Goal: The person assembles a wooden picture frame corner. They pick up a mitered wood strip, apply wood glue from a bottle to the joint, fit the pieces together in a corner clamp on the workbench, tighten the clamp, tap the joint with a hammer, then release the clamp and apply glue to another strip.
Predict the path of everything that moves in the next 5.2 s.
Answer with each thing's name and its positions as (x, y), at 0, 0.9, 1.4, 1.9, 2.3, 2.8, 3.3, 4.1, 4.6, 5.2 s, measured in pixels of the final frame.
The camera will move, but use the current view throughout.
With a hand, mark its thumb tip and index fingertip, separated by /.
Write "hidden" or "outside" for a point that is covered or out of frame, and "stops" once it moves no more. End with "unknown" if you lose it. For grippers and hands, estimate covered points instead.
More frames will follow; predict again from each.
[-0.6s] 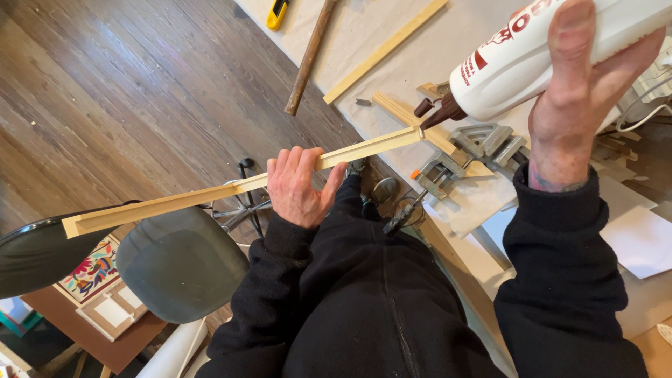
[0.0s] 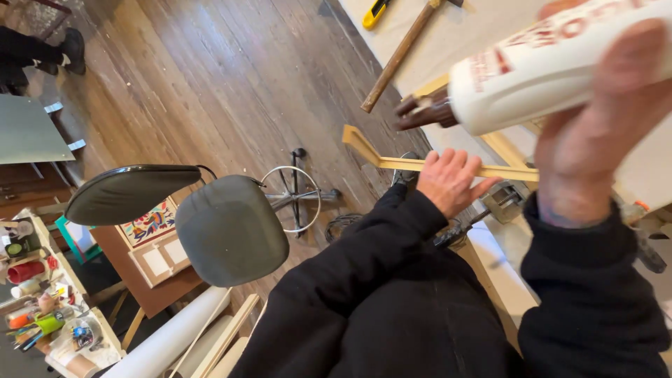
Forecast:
white glue bottle: (556, 61) (509, 63) (511, 61) (518, 45) (651, 55) outside outside outside (598, 108) (606, 112)
L-shaped wooden frame half: (410, 165) (413, 164) (413, 164) (415, 164) (367, 110) (412, 60) (416, 62) (426, 45) stops
L-shaped wooden frame half: (433, 86) (433, 86) (433, 86) (433, 86) (433, 86) (433, 86) (433, 86) (533, 13) (322, 140) (296, 153)
left hand: (497, 179)/(470, 172) (497, 185)/(479, 170) (497, 186)/(482, 170) (497, 186)/(484, 171) (419, 96)/(432, 60) (451, 45)/(473, 14) (454, 44)/(474, 18) (462, 71)/(471, 62) (343, 126)/(343, 111) (356, 137)/(352, 131)
right hand: (644, 62)/(604, 20) (519, 63)/(580, 21) (516, 58)/(579, 18) (527, 50)/(599, 12) outside outside outside outside (635, 103)/(586, 88) (611, 115)/(592, 92)

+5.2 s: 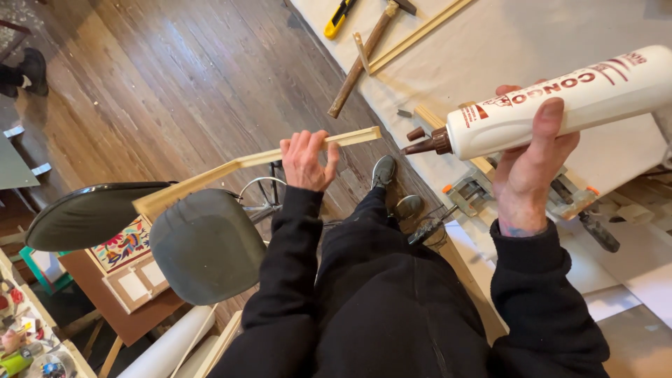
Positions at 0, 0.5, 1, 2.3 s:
white glue bottle: (554, 103) (565, 93) (567, 96) (439, 80)
L-shaped wooden frame half: (252, 161) (254, 183) (253, 183) (370, 173)
left hand: (328, 142)/(323, 136) (363, 161)/(344, 160) (368, 162)/(348, 160) (458, 191)/(432, 188)
right hand: (557, 105)/(542, 84) (565, 98)/(557, 80) (565, 99)/(573, 70) (472, 100)/(492, 44)

